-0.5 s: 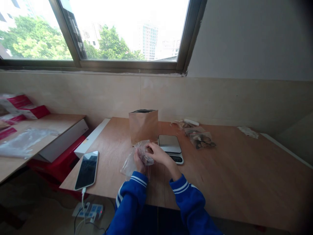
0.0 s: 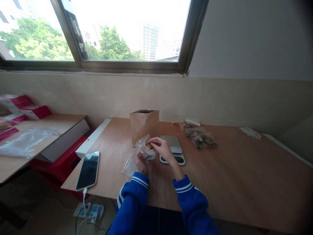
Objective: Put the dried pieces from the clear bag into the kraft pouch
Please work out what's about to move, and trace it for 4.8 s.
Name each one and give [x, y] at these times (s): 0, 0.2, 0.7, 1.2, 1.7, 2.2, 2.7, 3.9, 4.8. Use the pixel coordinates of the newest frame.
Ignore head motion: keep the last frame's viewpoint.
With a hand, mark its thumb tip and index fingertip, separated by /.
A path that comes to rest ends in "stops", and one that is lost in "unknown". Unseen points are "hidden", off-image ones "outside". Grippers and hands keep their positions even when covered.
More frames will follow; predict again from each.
brown dried pieces: [149, 146] [148, 152] [149, 155] [151, 156] [153, 157] [155, 145] [153, 106] hidden hidden
right hand: [150, 143]/[149, 142] [147, 149]/[146, 147] [147, 160]/[143, 157] [150, 161]/[143, 153] [150, 158]/[147, 157] [155, 142]/[154, 142] [152, 105]/[150, 105] [150, 109]/[148, 110] [145, 114]/[146, 112]

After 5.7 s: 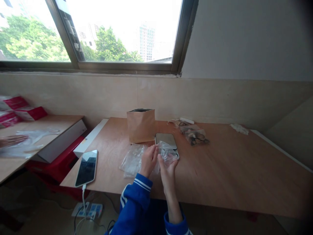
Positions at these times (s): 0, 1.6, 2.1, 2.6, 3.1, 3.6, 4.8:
clear plastic zip bag: [166, 154] [154, 158] [148, 161] [149, 158] [152, 174] [137, 159] [136, 159]
left hand: [156, 149]/[157, 149] [146, 165]/[144, 166] [140, 163]/[137, 165] [128, 158]/[129, 160] [144, 162]/[144, 169] [126, 154]/[129, 158] [142, 155]/[144, 151]
right hand: [161, 156]/[167, 154] [150, 168]/[159, 155] [157, 164]/[158, 162] [159, 166]/[159, 163] [161, 162]/[157, 163] [181, 163]/[176, 164] [194, 151]/[192, 153]

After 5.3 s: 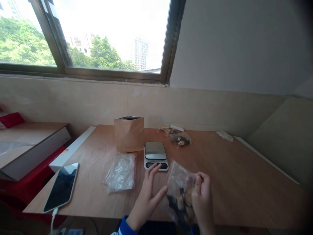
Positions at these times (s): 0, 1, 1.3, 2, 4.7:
clear plastic zip bag: [181, 195] [144, 183] [150, 182] [136, 156] [132, 157]
left hand: [164, 185]/[162, 169] [144, 177]/[145, 173] [145, 178]/[143, 188] [129, 152]/[138, 153] [125, 153]/[131, 151]
right hand: [197, 175]/[195, 177] [147, 181]/[145, 184] [163, 176]/[161, 180] [145, 151]/[147, 148] [139, 146]/[138, 141]

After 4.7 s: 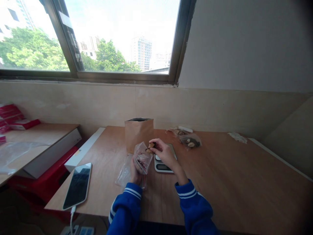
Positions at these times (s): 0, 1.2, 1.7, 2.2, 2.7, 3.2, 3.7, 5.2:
dark dried slice: hidden hidden hidden hidden [145, 158] [142, 152] [145, 116] hidden
right hand: [151, 148]/[149, 142] [140, 128]/[136, 129] [139, 169]/[137, 163] [144, 175]/[142, 164] [143, 168]/[142, 162] [140, 156]/[139, 152] [145, 121]/[143, 115] [146, 160]/[144, 157]

